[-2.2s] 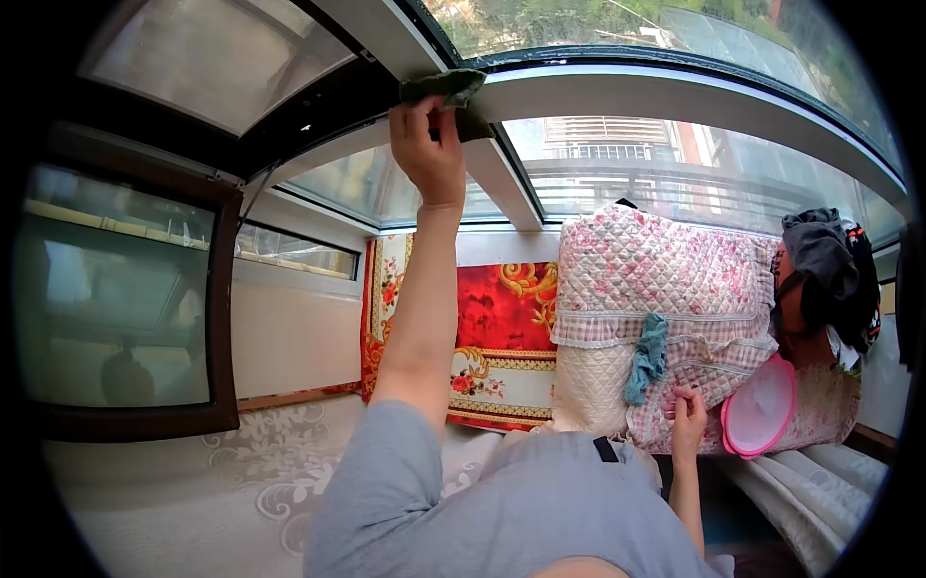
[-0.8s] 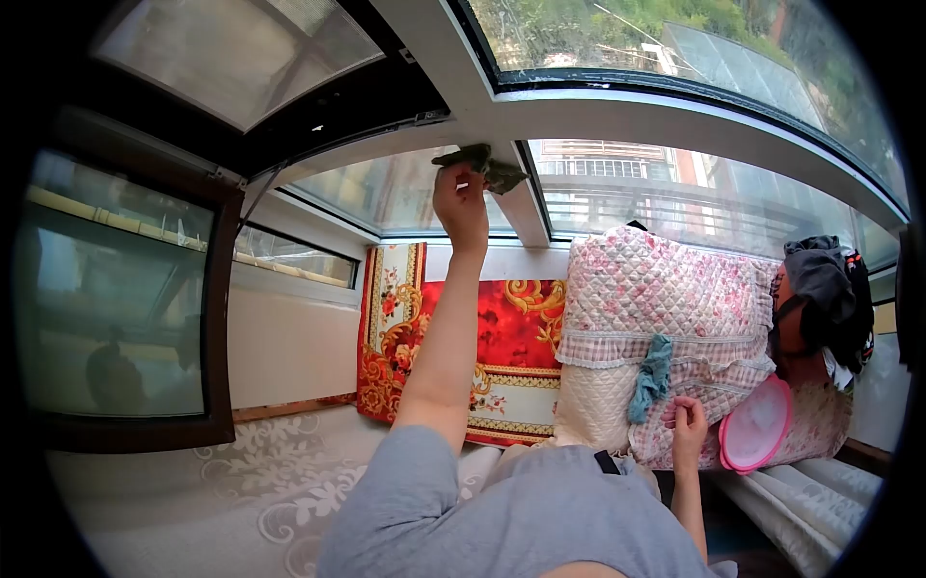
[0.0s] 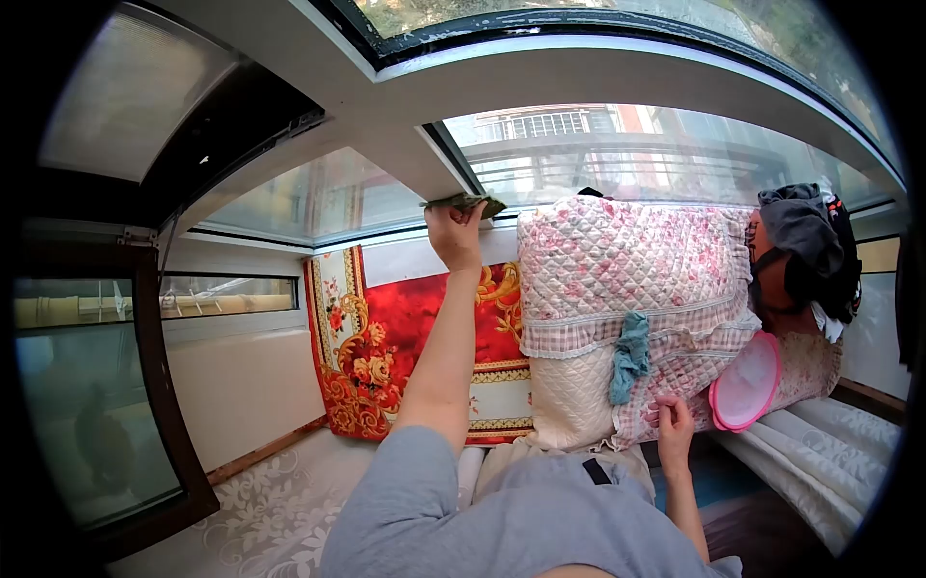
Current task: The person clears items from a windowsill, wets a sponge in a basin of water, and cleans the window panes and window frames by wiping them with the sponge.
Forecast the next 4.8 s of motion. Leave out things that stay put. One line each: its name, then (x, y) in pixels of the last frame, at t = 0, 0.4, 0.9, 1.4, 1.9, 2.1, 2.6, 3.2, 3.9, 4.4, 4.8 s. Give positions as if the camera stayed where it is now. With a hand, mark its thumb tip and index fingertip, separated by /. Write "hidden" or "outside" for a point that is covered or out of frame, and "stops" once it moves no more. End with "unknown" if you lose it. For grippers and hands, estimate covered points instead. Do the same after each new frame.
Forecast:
dark green scouring sponge: (466, 204) (464, 210) (438, 180) (489, 228) (435, 173) (403, 144) (447, 196) (397, 154) (483, 227) (409, 161) (396, 149)
left hand: (482, 206)/(456, 211) (486, 205)/(452, 211) (464, 166)/(415, 185) (497, 220)/(457, 221) (462, 166)/(402, 179) (439, 138)/(364, 158) (473, 191)/(423, 194) (444, 143)/(375, 161) (494, 224)/(455, 226) (437, 153)/(374, 161) (440, 145)/(377, 162)
right hand: (664, 406)/(658, 401) (659, 414)/(653, 409) (658, 404)/(652, 399) (653, 415)/(648, 410) (656, 413)/(650, 408) (659, 411)/(653, 406) (653, 403)/(648, 398) (643, 398)/(637, 393) (642, 412)/(637, 407) (641, 400)/(634, 395) (653, 404)/(648, 398)

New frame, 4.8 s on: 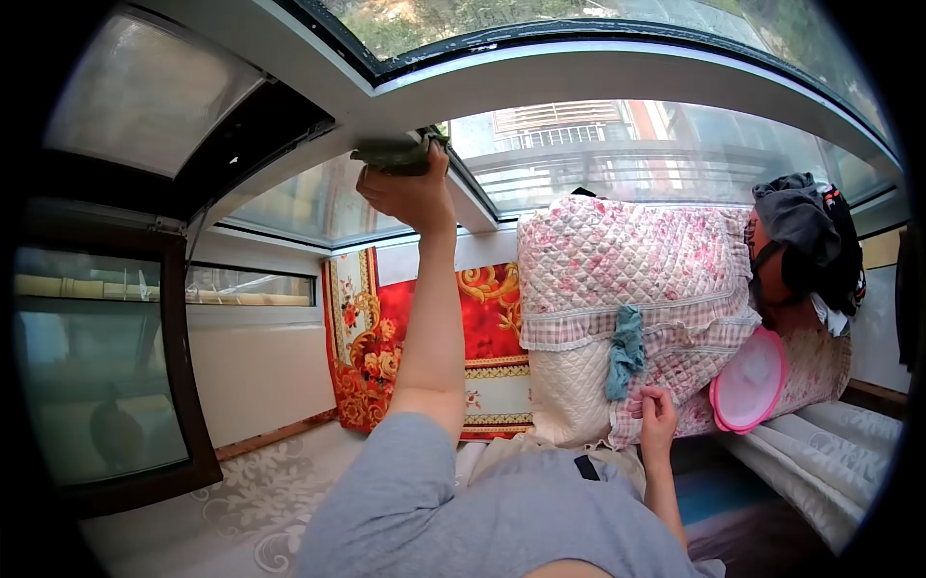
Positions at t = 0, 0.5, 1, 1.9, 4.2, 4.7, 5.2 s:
dark green scouring sponge: (398, 153) (415, 204) (414, 158) (470, 213) hidden hidden hidden
left hand: (436, 149)/(382, 164) (406, 213)/(404, 222) (417, 161)/(404, 170) (464, 212)/(465, 204) unknown
right hand: (647, 397)/(641, 390) (656, 401)/(652, 395) (653, 405)/(648, 399) (641, 401)/(636, 397) (671, 387)/(669, 378) unknown

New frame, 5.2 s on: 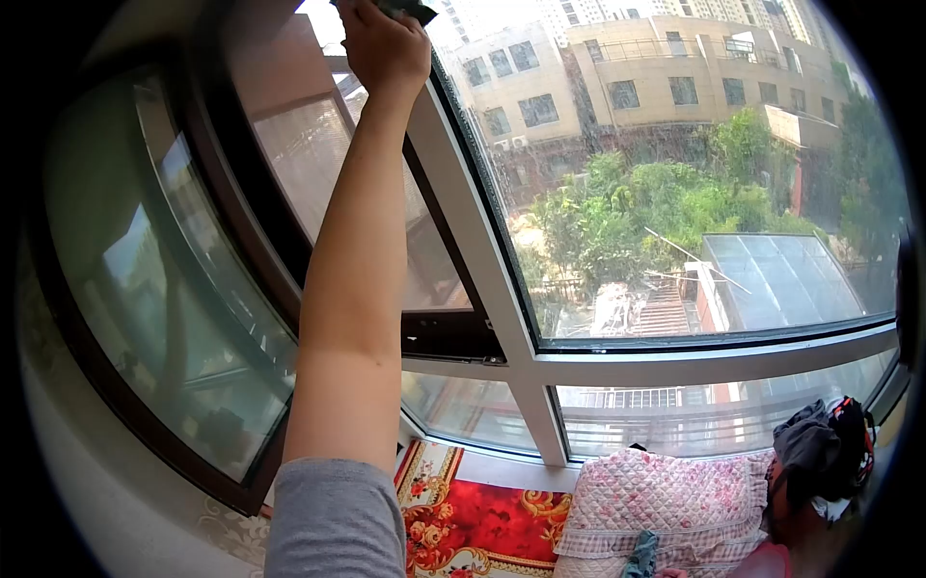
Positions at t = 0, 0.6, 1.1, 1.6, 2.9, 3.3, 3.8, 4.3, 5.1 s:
dark green scouring sponge: (398, 9) (509, 322) (508, 357) (512, 341) outside outside (744, 355) (856, 336) (721, 348)
left hand: (398, 27)/(358, 8) (529, 333)/(495, 311) (504, 370)/(506, 358) (504, 343)/(493, 338) (600, 576)/(598, 574) (571, 577)/(575, 571) outside outside outside
right hand: outside/(661, 577) outside outside outside outside/(625, 574) outside/(655, 574) (727, 389)/(732, 366) (849, 354)/(855, 336) (722, 382)/(706, 378)

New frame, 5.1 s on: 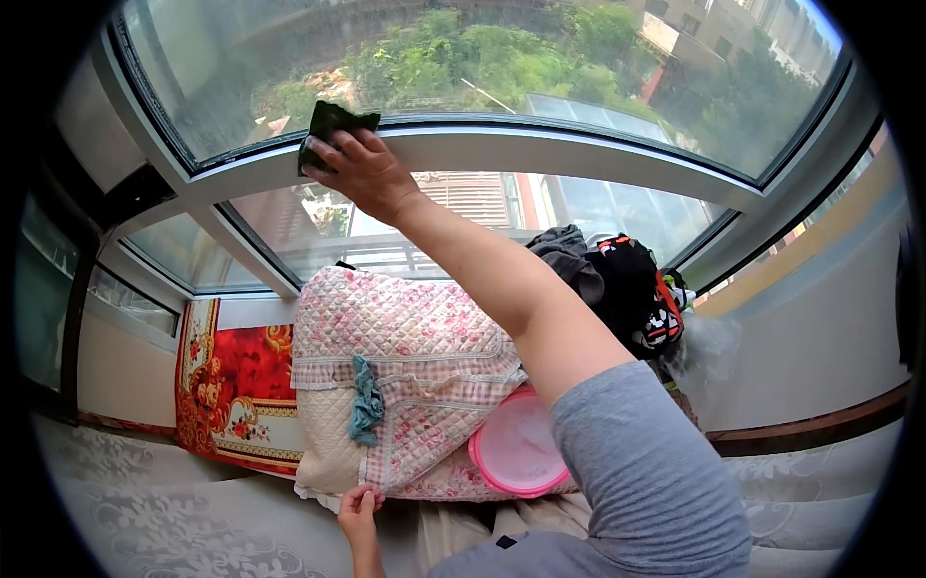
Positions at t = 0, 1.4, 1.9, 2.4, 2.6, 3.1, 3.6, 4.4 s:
dark green scouring sponge: (336, 133) (738, 180) (735, 180) (735, 180) (765, 193) (738, 184) (727, 197) (700, 193)
left hand: (367, 492)/(367, 487) (417, 492)/(412, 487) (429, 493)/(421, 487) (438, 529)/(423, 522) (435, 529)/(422, 517) (427, 524)/(419, 517) (428, 532)/(419, 523) (409, 557)/(406, 547)
right hand: (347, 172)/(315, 167) (722, 198)/(729, 183) (721, 199)/(728, 185) (723, 196)/(730, 181) (754, 205)/(756, 193) (733, 198)/(732, 185) (721, 196)/(733, 198) (715, 191)/(701, 192)

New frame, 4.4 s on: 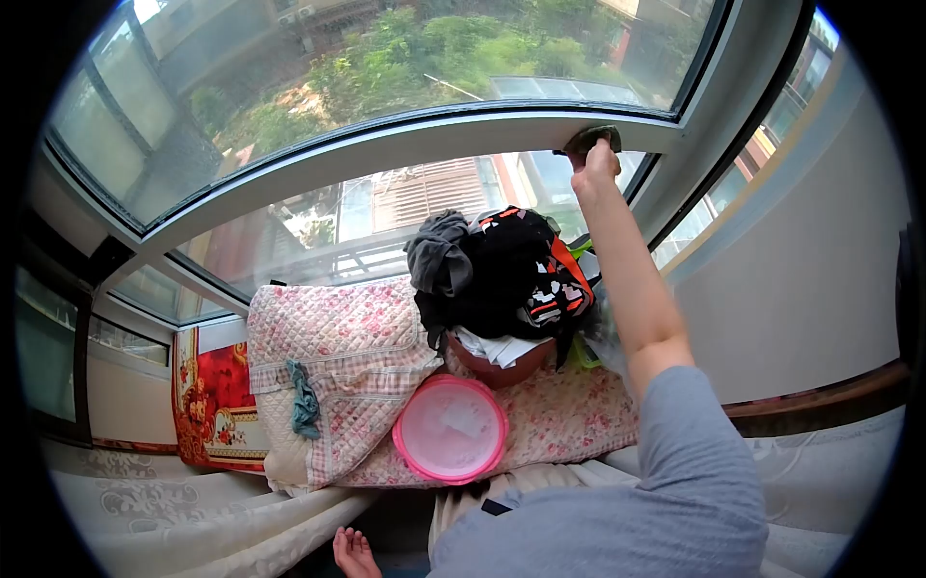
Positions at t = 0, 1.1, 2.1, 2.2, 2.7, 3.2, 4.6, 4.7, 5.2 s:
dark green scouring sponge: (592, 140) (662, 152) (660, 145) (672, 137) (608, 113) (528, 127) (553, 120) (497, 121) (336, 153)
left hand: (337, 536)/(338, 528) (346, 518)/(348, 513) (345, 529)/(347, 523) (346, 532)/(348, 526) (332, 506)/(336, 498) (330, 483)/(334, 475) (319, 488)/(322, 482) (305, 480)/(310, 474) (199, 481)/(204, 474)
right hand: (608, 133)/(595, 139) (671, 142)/(663, 143) (665, 129)/(660, 141) (667, 125)/(665, 140) (605, 114)/(622, 120) (532, 136)/(549, 130) (543, 122)/(559, 132) (487, 126)/(506, 134) (333, 155)/(355, 156)

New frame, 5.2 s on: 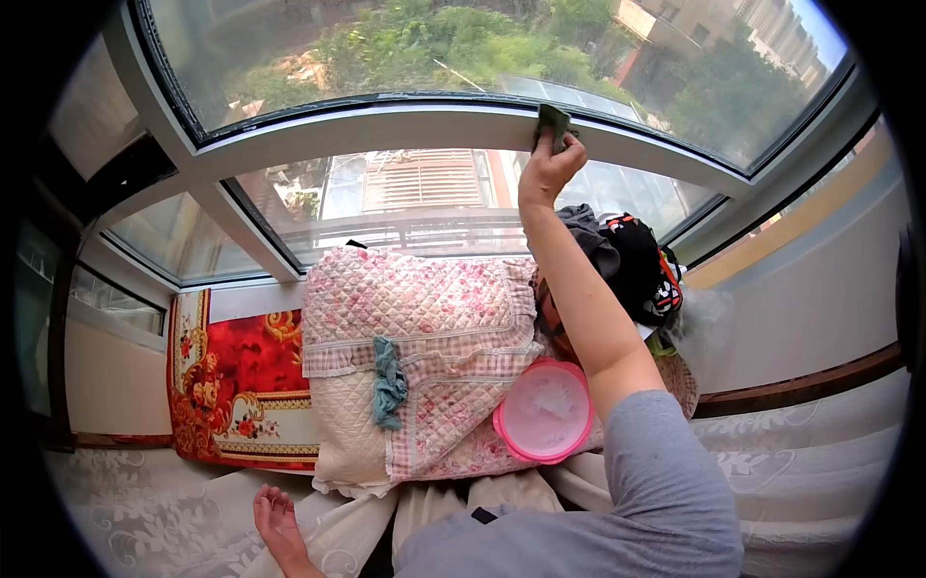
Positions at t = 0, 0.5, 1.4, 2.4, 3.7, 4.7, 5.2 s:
dark green scouring sponge: (551, 127) (364, 124) (618, 139) (514, 145) (433, 136) (476, 161) (493, 172)
left hand: (259, 502)/(262, 489) (243, 481)/(244, 466) (186, 513)/(188, 502) (340, 162)/(353, 121) (401, 116)/(431, 101) (397, 112)/(413, 106) (399, 110)/(416, 106)
right hand: (554, 129)/(568, 138) (366, 126)/(385, 128) (617, 124)/(607, 119) (524, 139)/(515, 126) (443, 152)/(471, 147) (217, 183)/(220, 175) (519, 174)/(513, 165)

